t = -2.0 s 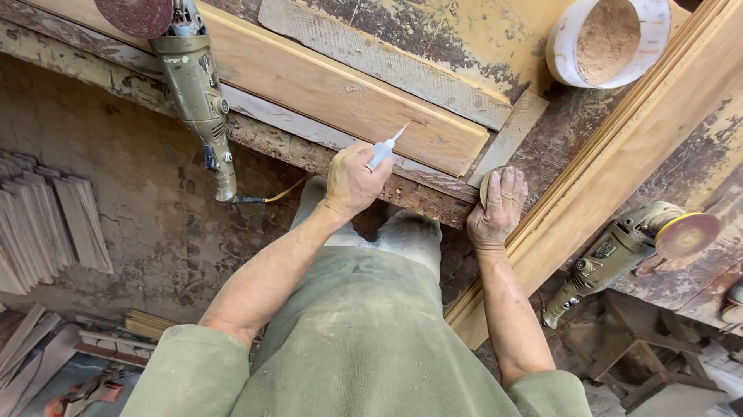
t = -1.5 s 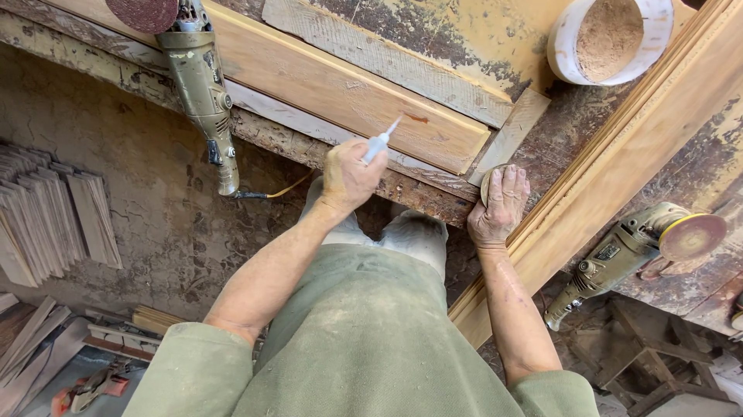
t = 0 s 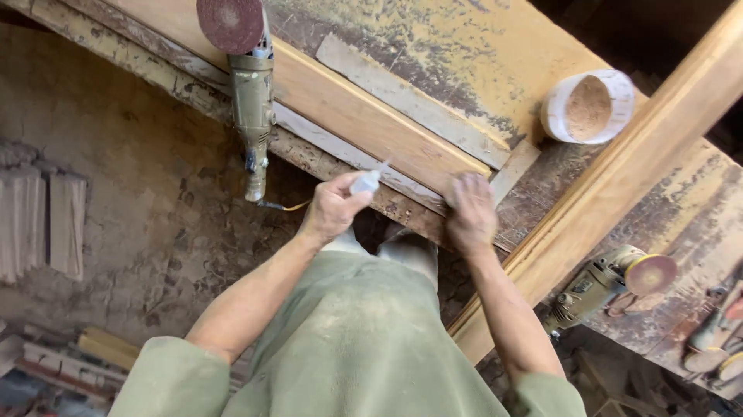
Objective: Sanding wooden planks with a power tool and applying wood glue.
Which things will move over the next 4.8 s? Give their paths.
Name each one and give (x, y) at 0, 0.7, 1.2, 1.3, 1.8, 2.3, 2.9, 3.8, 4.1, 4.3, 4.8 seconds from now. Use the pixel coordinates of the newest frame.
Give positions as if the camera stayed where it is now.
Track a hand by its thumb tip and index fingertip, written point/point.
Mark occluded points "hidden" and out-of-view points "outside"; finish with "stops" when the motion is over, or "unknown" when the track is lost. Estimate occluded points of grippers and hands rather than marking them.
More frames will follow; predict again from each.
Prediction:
small white glue bottle: (366, 183) (519, 220) stops
olive disc sander with yellow cord: (252, 93) (252, 93) (228, 102) (214, 110) (182, 115) (373, 190) (377, 186) (325, 156) (290, 147) (344, 169) (435, 213)
round hand sanding pad: (467, 191) (538, 195) stops
left hand: (374, 196)/(372, 176) (361, 192)/(340, 183) (249, 186)/(243, 173) (232, 204)/(230, 187) (199, 196)/(187, 185) (341, 224)/(330, 229) (344, 229)/(328, 236) (303, 203)/(292, 213) (271, 194)/(268, 216) (312, 209)/(302, 224) (394, 244)/(373, 241)
right hand: (464, 201)/(452, 175) (500, 211)/(529, 205) (342, 203)/(358, 185) (270, 164)/(276, 145) (146, 125)/(188, 113) (355, 187)/(368, 181) (344, 185)/(362, 175) (302, 165)/(321, 156) (265, 156)/(289, 147) (313, 171)/(334, 166) (411, 209)/(420, 201)

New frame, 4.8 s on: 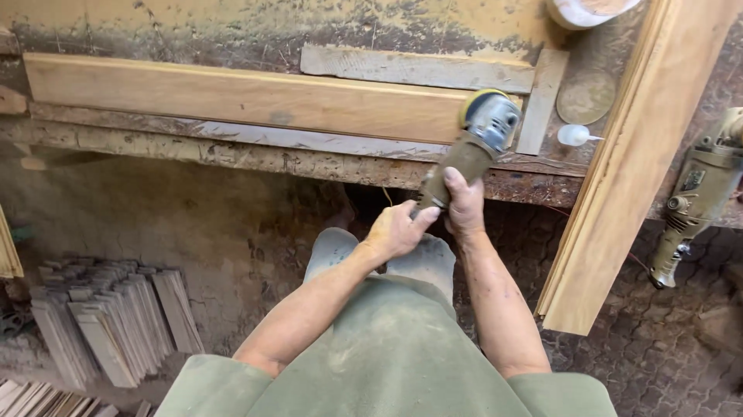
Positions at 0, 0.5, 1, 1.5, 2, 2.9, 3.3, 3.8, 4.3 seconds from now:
olive disc sander with yellow cord: (467, 160) (465, 178) (462, 178) (296, 170) (460, 181) (230, 162) (285, 162) (275, 168) (395, 149)
left hand: (438, 210)/(420, 219) (437, 230)/(419, 236) (434, 227)/(413, 229) (293, 225)/(299, 245) (426, 232)/(406, 240) (223, 213)/(227, 234) (263, 217)/(260, 227) (272, 222)/(266, 241) (350, 195)/(351, 201)
right hand: (443, 169)/(450, 159) (436, 188)/(447, 175) (442, 190)/(448, 182) (277, 193)/(298, 176) (450, 192)/(451, 183) (205, 184)/(224, 165) (255, 180)/(273, 171) (242, 188)/(264, 171) (400, 156)/(400, 148)

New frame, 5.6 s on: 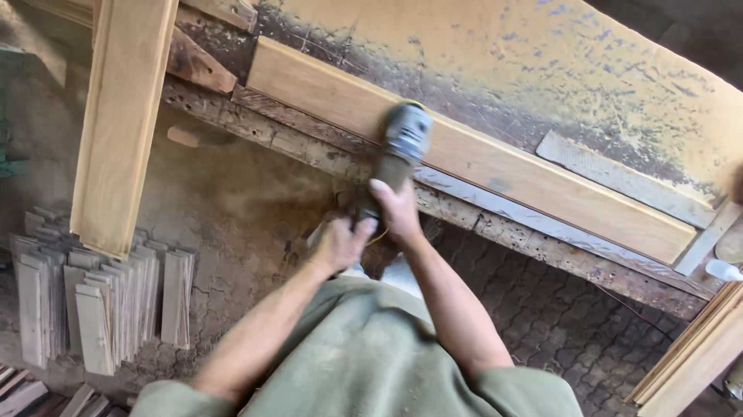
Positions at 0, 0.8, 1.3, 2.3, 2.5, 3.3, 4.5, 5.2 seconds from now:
olive disc sander with yellow cord: (392, 170) (238, 123) (458, 196) (406, 195) (473, 216) (284, 162) (342, 205) (198, 66)
left hand: (381, 224)/(366, 241) (246, 180)/(255, 211) (438, 243)/(419, 256) (393, 243)/(377, 261) (444, 264)/(417, 268) (279, 217)/(286, 247) (363, 280)/(333, 259) (228, 135)/(226, 136)
right hand: (370, 182)/(381, 172) (205, 141)/(227, 133) (439, 208)/(446, 199) (387, 212)/(401, 199) (452, 223)/(457, 223) (258, 180)/(284, 170) (315, 236)/(345, 208) (470, 312)/(473, 315)

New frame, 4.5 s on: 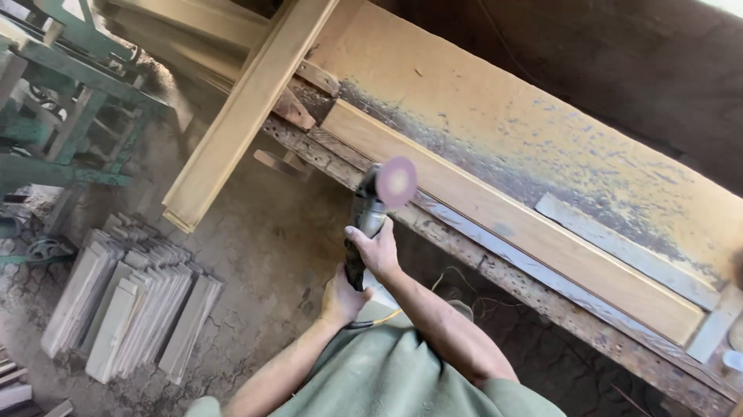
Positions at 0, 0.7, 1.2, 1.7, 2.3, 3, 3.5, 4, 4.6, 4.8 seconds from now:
small white glue bottle: (734, 360) (734, 360) (734, 360) (734, 360) (734, 358) (478, 268) (459, 247) (442, 244) (467, 232) (467, 231)
olive disc sander with yellow cord: (367, 220) (293, 112) (322, 127) (322, 145) (351, 186) stops
left hand: (371, 289)/(350, 269) (297, 160)/(294, 163) (342, 180)/(334, 197) (337, 178)/(321, 176) (500, 277)/(492, 260) (495, 271)/(483, 264) (473, 248)/(459, 245) (456, 246)/(442, 245) (475, 234)/(465, 242) (475, 233)/(466, 241)
right hand: (341, 227)/(369, 218) (470, 363)/(474, 373) (463, 354)/(468, 358) (617, 383)/(629, 390) (711, 347)/(727, 348) outside (586, 251)/(573, 249) (448, 253)/(470, 212) (525, 284)/(557, 241) (525, 283)/(556, 240)

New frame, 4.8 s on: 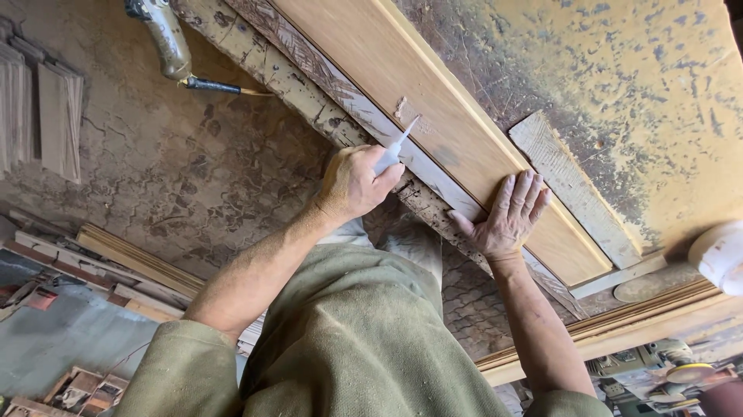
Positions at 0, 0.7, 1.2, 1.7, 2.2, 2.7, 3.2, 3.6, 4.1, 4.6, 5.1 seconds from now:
small white glue bottle: (389, 156) (390, 166) (325, 164) (324, 152) (386, 153) (389, 155) (367, 137) (399, 191) (579, 259) (675, 223) (675, 223)
olive disc sander with yellow cord: (163, 25) (163, 25) (163, 25) (163, 25) (163, 25) (163, 25) (163, 25) (163, 25) (163, 25) outside (158, 21)
left hand: (398, 166)/(384, 171) (399, 172)/(383, 175) (341, 174)/(328, 175) (343, 163)/(328, 163) (396, 162)/(375, 163) (399, 162)/(380, 170) (378, 150)/(362, 148) (405, 207)/(401, 190) (465, 270)/(462, 247) (185, 24)/(138, 3) outside
right hand: (448, 214)/(510, 176) (448, 213)/(509, 176) (340, 143)/(384, 90) (366, 156)/(422, 121) (419, 239)/(456, 218) (437, 238)/(471, 223) (437, 236)/(474, 215) (432, 255)/(468, 234) (566, 247)/(581, 247) (635, 262)/(668, 269) (419, 313)/(428, 306)

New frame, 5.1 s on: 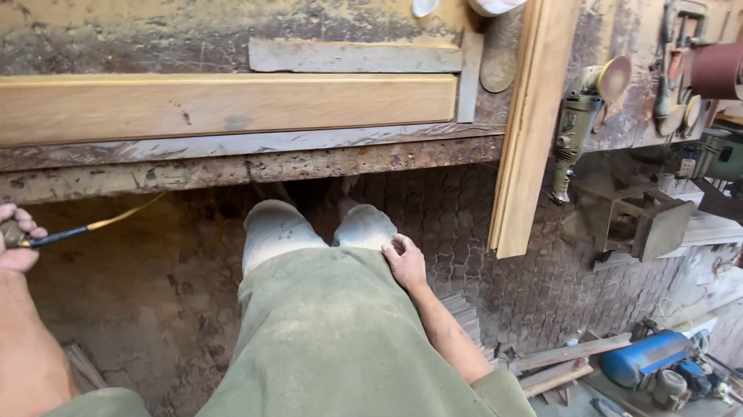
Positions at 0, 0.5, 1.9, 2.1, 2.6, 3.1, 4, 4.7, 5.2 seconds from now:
olive disc sander with yellow cord: (9, 233) (322, 219) (579, 121) stops
olive disc sander with red cord: (575, 130) (575, 130) (508, 279) (499, 263) (350, 264) (351, 201) (413, 141) (308, 139) (362, 141)
left hand: (11, 201)/(10, 202) (324, 298)/(322, 300) (548, 257)/(531, 253) (502, 308)/(502, 275) (402, 302)/(376, 285) (373, 236)/(345, 221) (410, 152)/(394, 163) (304, 158)/(299, 166) (360, 153)/(352, 164)
right hand: (386, 248)/(395, 238) (476, 212)/(491, 197) (488, 322)/(500, 308) (482, 322)/(479, 308) (378, 326)/(383, 302) (354, 225)/(346, 201) (412, 134)/(401, 129) (300, 145)/(302, 141) (360, 140)/(360, 133)

